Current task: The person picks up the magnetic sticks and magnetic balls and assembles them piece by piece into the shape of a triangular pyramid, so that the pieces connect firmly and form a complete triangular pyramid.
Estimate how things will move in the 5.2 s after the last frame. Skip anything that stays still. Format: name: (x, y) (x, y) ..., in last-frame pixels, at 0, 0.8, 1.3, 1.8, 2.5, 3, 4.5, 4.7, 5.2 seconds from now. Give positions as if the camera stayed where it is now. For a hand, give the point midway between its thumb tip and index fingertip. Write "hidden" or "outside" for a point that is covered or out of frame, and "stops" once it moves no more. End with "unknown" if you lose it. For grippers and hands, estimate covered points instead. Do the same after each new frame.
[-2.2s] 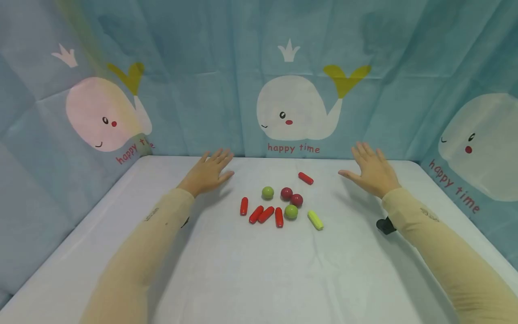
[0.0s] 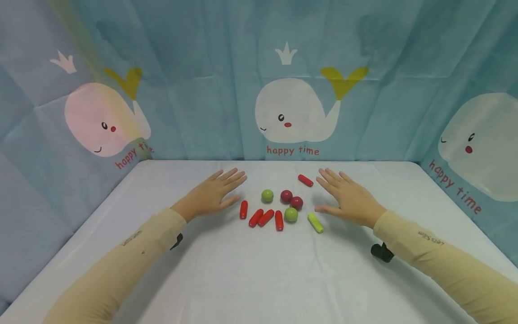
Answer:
red magnetic stick: (244, 210) (244, 210) (244, 210) (244, 210) (244, 210) (244, 210) (246, 212) (245, 209) (250, 199)
red magnetic ball: (286, 196) (286, 196) (286, 196) (286, 196) (286, 196) (286, 196) (292, 186) stops
left hand: (236, 190) (239, 199) (236, 194) (236, 192) (236, 203) (238, 206) (241, 214) (239, 212) (247, 203)
right hand: (313, 195) (304, 205) (297, 197) (300, 185) (292, 183) (286, 187) (288, 183) (290, 181) (292, 182)

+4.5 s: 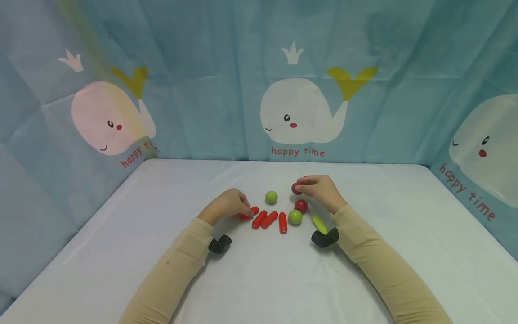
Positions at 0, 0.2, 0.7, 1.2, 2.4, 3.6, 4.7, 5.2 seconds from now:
red magnetic stick: (249, 213) (248, 210) (254, 201) (260, 202) (271, 201) (272, 201) (274, 202) (286, 195)
red magnetic ball: (297, 188) (299, 186) (299, 186) (294, 190) (286, 198) (288, 200) (289, 201) (302, 193)
left hand: (245, 215) (243, 213) (250, 204) (257, 204) (268, 205) (270, 203) (270, 204) (281, 198)
right hand: (292, 185) (294, 183) (296, 183) (292, 186) (284, 194) (283, 199) (284, 199) (298, 193)

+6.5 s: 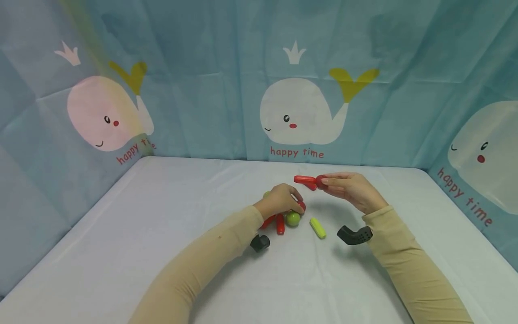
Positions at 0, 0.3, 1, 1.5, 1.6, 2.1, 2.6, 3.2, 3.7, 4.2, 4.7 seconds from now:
red magnetic stick: (304, 180) (305, 180) (300, 183) (296, 186) (294, 186) (290, 189) (288, 192) (287, 193) (285, 194) stops
red magnetic ball: (322, 182) (322, 182) (317, 184) (313, 187) (312, 188) (308, 190) (305, 192) (304, 193) (303, 194) (301, 197) (301, 204)
red magnetic ball: (300, 207) (295, 200) (274, 192) (261, 191) (260, 191) (261, 192) (266, 193) stops
left hand: (299, 208) (293, 201) (273, 192) (262, 193) (260, 192) (259, 192) (264, 193) stops
right hand: (319, 180) (318, 180) (311, 183) (309, 184) (307, 185) (304, 188) (301, 190) (300, 192) (298, 192) (297, 197) (293, 203)

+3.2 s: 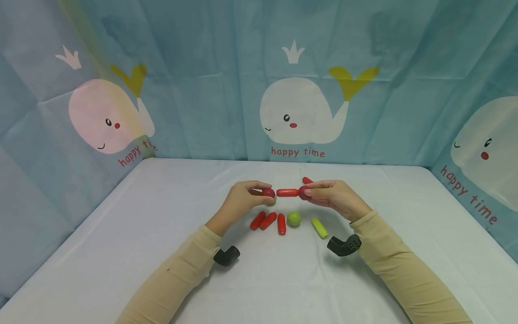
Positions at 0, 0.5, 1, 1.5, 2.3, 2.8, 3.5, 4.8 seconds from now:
red magnetic stick: (287, 193) (286, 194) (284, 195) (285, 198) (288, 208) (291, 207) (293, 203) (293, 202)
red magnetic ball: (305, 193) (304, 193) (302, 197) (302, 204) (305, 219) (306, 217) (308, 213) (308, 213)
red magnetic ball: (269, 194) (269, 194) (267, 192) (269, 192) (275, 197) (278, 195) (280, 191) (281, 191)
left hand: (268, 195) (268, 195) (266, 192) (265, 192) (272, 198) (264, 200) (254, 214) (253, 217)
right hand: (300, 191) (299, 192) (298, 196) (293, 203) (286, 211) (288, 208) (292, 205) (292, 204)

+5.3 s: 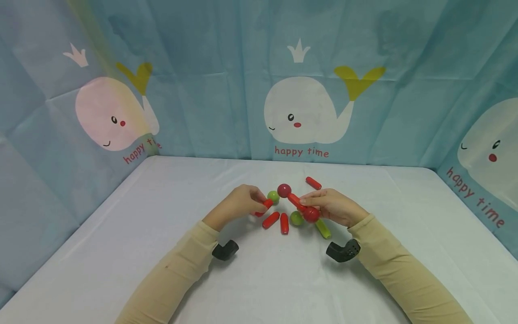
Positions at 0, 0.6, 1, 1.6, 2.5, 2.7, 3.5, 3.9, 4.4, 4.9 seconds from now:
red magnetic stick: (297, 202) (294, 204) (294, 205) (296, 205) (302, 197) (304, 195) (313, 189) (311, 189) (309, 188) (307, 192)
red magnetic ball: (312, 213) (309, 216) (309, 218) (309, 218) (316, 211) (318, 209) (324, 202) (322, 201) (320, 200) (318, 202)
red magnetic ball: (284, 191) (282, 192) (282, 193) (283, 193) (290, 186) (293, 184) (303, 178) (302, 178) (300, 178) (298, 181)
red magnetic stick: (264, 207) (269, 206) (269, 206) (270, 205) (278, 196) (280, 194) (290, 186) (289, 186) (288, 186) (286, 190)
left hand: (262, 208) (266, 206) (266, 206) (267, 205) (265, 193) (262, 189) (271, 195) (270, 199) stops
right hand: (295, 204) (293, 206) (292, 207) (292, 207) (300, 199) (302, 197) (310, 191) (309, 190) (308, 190) (305, 193)

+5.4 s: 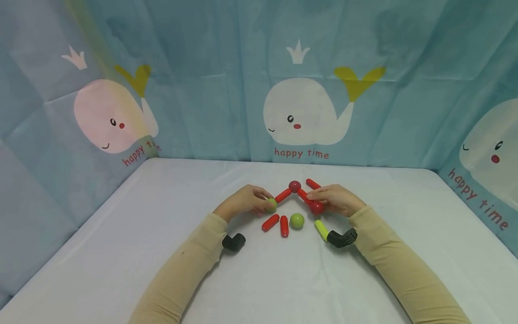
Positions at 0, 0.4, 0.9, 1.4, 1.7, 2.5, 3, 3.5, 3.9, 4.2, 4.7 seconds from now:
red magnetic stick: (270, 222) (270, 222) (270, 222) (270, 222) (270, 222) (270, 222) (271, 221) (277, 208) (290, 204) (293, 208) (296, 207)
left hand: (269, 205) (268, 206) (268, 206) (266, 205) (264, 205) (263, 225) (263, 226) (269, 211) (283, 209) (286, 213) (288, 210)

